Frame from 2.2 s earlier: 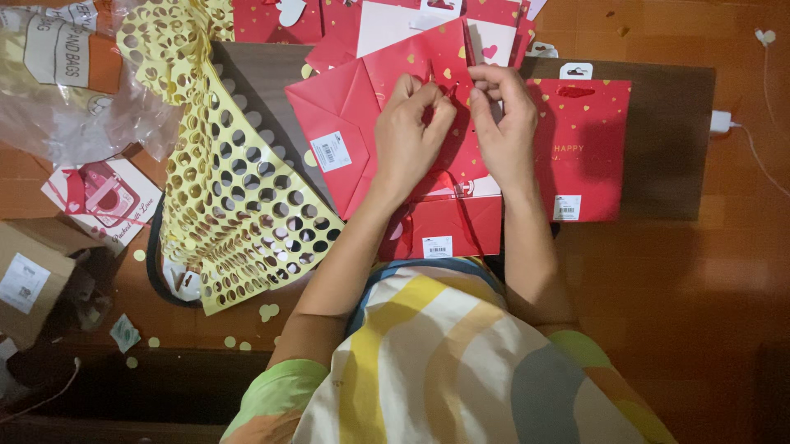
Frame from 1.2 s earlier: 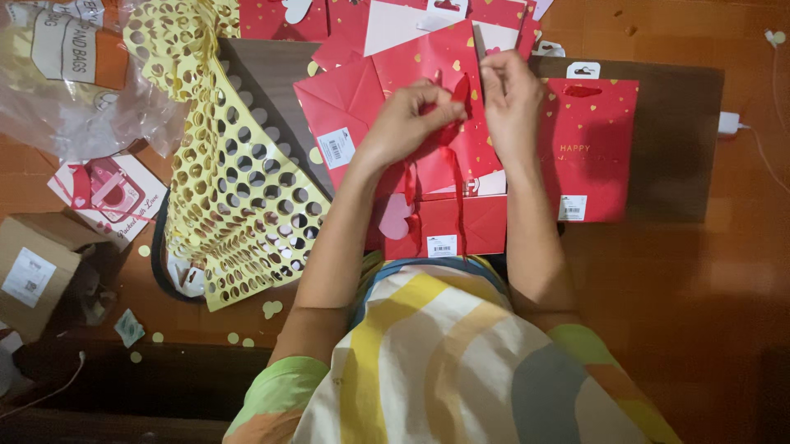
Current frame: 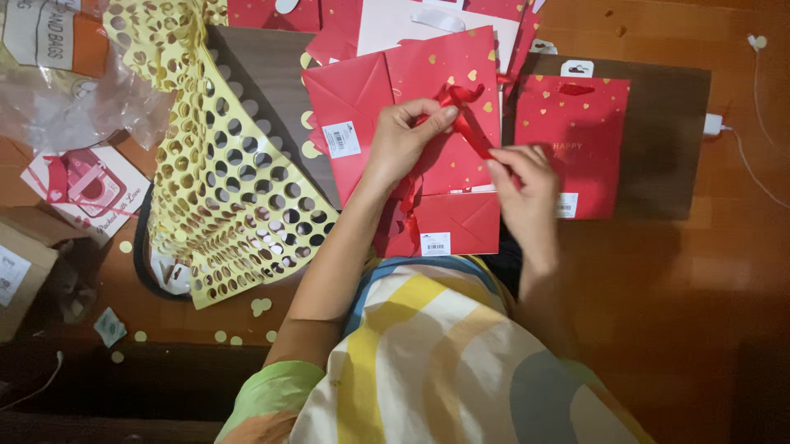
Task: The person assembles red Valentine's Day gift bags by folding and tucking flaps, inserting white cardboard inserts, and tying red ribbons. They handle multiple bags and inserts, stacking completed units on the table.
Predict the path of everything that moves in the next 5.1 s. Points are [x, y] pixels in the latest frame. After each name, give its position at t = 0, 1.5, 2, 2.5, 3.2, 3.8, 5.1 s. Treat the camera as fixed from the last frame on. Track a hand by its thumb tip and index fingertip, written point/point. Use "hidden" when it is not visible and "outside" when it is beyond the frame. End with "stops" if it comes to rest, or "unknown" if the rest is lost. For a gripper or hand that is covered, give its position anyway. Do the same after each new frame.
red ribbon handle: [464, 117] [439, 106] [447, 122] [442, 118] [446, 120] [463, 118] [475, 123]
left hand: [450, 112]/[451, 125] [473, 138]/[463, 131] [478, 161]/[472, 153] [481, 153]/[475, 145] [485, 152]/[475, 141] [471, 146]/[462, 139] [459, 144]/[454, 131]
right hand: [487, 164]/[493, 152] [507, 141]/[503, 124] [511, 144]/[505, 134] [501, 146]/[495, 132] [498, 147]/[494, 142] [530, 150]/[526, 152] [484, 160]/[484, 129]

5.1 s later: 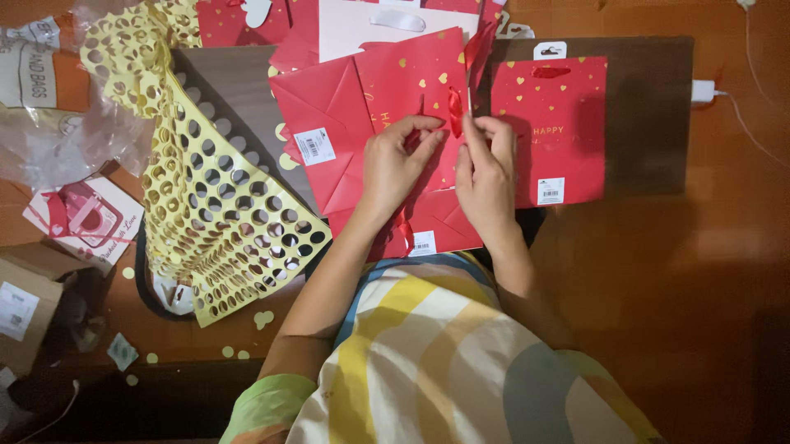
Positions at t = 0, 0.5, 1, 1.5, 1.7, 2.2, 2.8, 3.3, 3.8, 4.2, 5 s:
red Valentine's gift bag with gold hearts: [377, 121] [374, 122] [372, 119] [332, 108] [326, 111] [334, 96] [347, 92] [366, 106] stops
red ribbon handle: [454, 111] [451, 115] [457, 93] [424, 53] [424, 53] hidden hidden hidden hidden hidden hidden
red ribbon with heart tag: [404, 229] [404, 229] [404, 229] [385, 209] [376, 211] [368, 213] [301, 115] [348, 156] [375, 179] [384, 133] [416, 120]
left hand: [440, 135]/[434, 122] [439, 133]/[434, 121] [438, 134]/[418, 142] [385, 119]/[377, 131] [380, 123]/[368, 141] [374, 109]/[363, 130] [343, 86]/[342, 77] [285, 107]/[284, 80] [383, 73]/[384, 24] [349, 66]/[391, 28] [404, 85]/[425, 71]
right hand: [468, 149]/[464, 117] [477, 149]/[470, 112] [448, 159]/[440, 137] [393, 107]/[379, 76] [388, 108]/[382, 96] [426, 84]/[409, 75] [418, 99]/[411, 75] [440, 90]/[431, 95] [473, 91]/[459, 87] [397, 106]/[405, 100] [428, 90]/[421, 95]

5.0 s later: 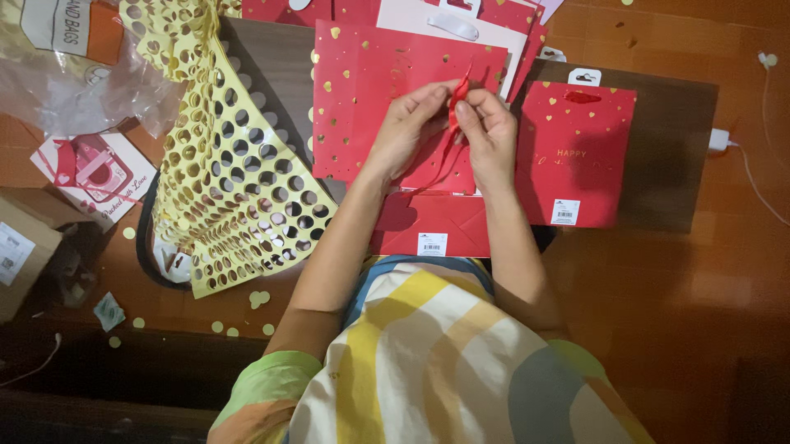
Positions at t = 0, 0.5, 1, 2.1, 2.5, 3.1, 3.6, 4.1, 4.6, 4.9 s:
red ribbon with heart tag: [452, 130] [454, 146] [439, 136] [438, 158] [442, 149] [417, 187] [419, 179] [421, 172] [448, 144] [469, 142]
left hand: [439, 94]/[459, 84] [458, 103]/[463, 102] [448, 74]/[449, 84] [474, 102]/[475, 99] [461, 101]/[466, 95] [463, 113]/[454, 123] [462, 111]/[455, 123] [463, 104]/[459, 115] [466, 109]/[470, 124] [470, 131]/[472, 138]
right hand: [461, 103]/[453, 106] [457, 103]/[441, 95] [441, 128]/[441, 130] [494, 90]/[492, 93] [502, 102]/[492, 94] [490, 123]/[497, 97] [485, 124]/[491, 103] [489, 114]/[479, 102] [497, 106]/[491, 108] [527, 97]/[521, 96]

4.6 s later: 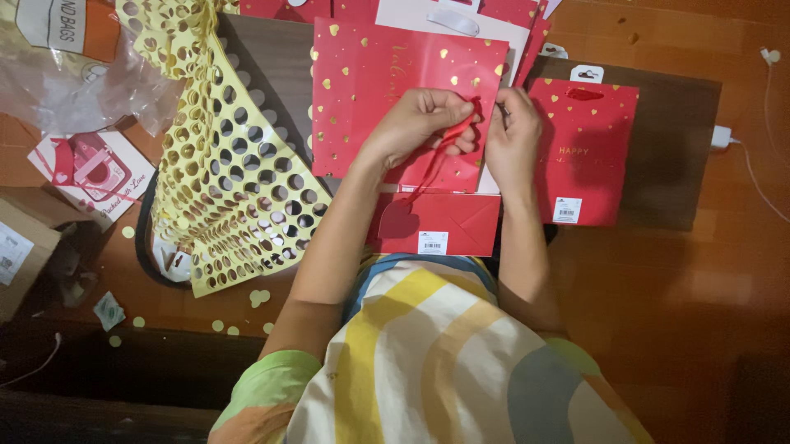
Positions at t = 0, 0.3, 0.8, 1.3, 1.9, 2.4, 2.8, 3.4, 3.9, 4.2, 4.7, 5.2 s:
red ribbon with heart tag: [447, 141] [468, 138] [467, 120] [459, 123] [480, 121] [473, 144] [467, 156] [467, 153] [464, 152] [466, 126] [467, 122] [465, 119]
left hand: [466, 106]/[470, 121] [470, 128]/[471, 135] [463, 107]/[468, 108] [453, 98]/[462, 99] [467, 151]/[479, 122] [453, 134]/[451, 105] [449, 152]/[442, 113] [444, 136]/[462, 109] [467, 179]/[471, 171] [467, 179]/[471, 166] [465, 178]/[464, 169] [452, 161]/[450, 159]
right hand: [496, 102]/[490, 104] [527, 93]/[520, 92] [544, 101]/[546, 87] [462, 168]/[469, 142] [482, 148]/[486, 146] [474, 187]/[475, 188] [468, 210]/[467, 185] [468, 197]/[480, 184] [479, 198]/[486, 184] [486, 191]/[486, 181] [474, 174]/[481, 163] [498, 164]/[499, 151]

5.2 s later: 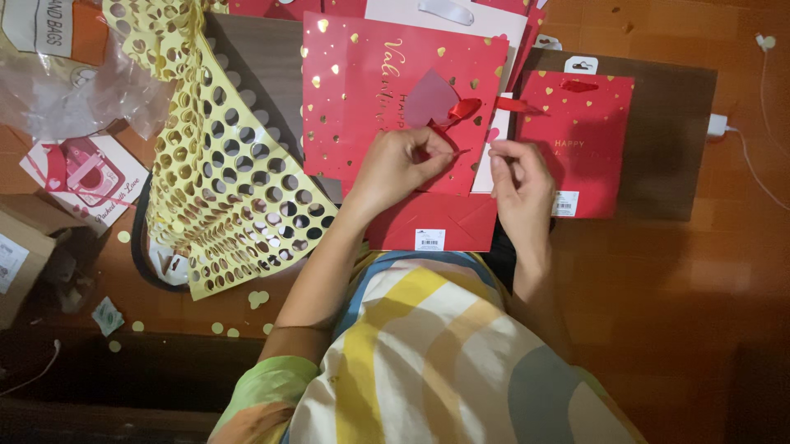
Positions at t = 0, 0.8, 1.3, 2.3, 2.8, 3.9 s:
red ribbon with heart tag: [459, 116] [456, 117] [457, 125] [468, 177] [461, 153] [461, 153]
left hand: [447, 158]/[445, 156] [449, 166]/[443, 163] [431, 151]/[433, 146] [439, 77]/[462, 63] [443, 93]/[460, 82] [462, 184]/[449, 141]
right hand: [494, 160]/[495, 147] [480, 163]/[471, 149] [472, 168]/[468, 162] [491, 252]/[488, 248] [503, 225]/[497, 227] [514, 169]/[496, 159]

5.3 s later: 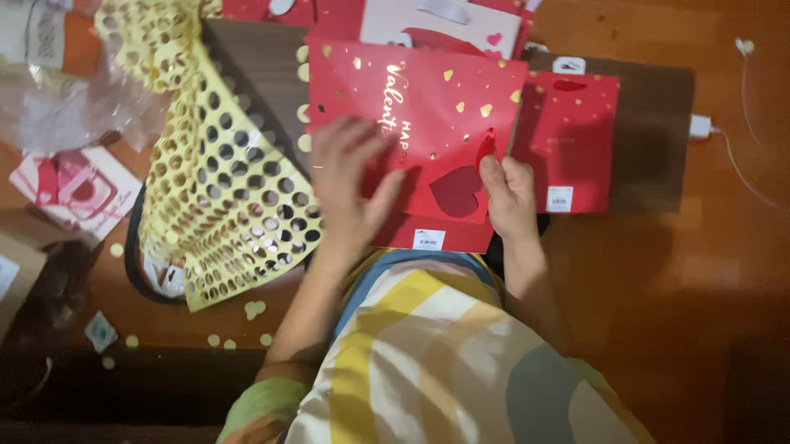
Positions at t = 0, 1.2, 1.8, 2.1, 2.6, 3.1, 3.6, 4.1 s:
red Valentine's gift bag with gold hearts: [413, 130] [671, 107] [584, 130] stops
white and red gift bag with sardine tin picture: [438, 232] [439, 168] [438, 126] [431, 114] [433, 115] [425, 117] [428, 124] [447, 135]
left hand: [403, 169]/[384, 139] [426, 195]/[422, 169] [420, 172]/[427, 158] [417, 138]/[421, 102] [432, 174]/[395, 124] [448, 209]/[420, 136] [448, 219]/[431, 152] [423, 207]/[431, 195]
right hand: [487, 157]/[484, 180] [735, 143]/[761, 119] [483, 146]/[486, 121] [441, 152]/[444, 111] [440, 151]/[461, 104] [432, 80]/[459, 27] [469, 64]/[475, 31] [545, 56]/[531, 44]

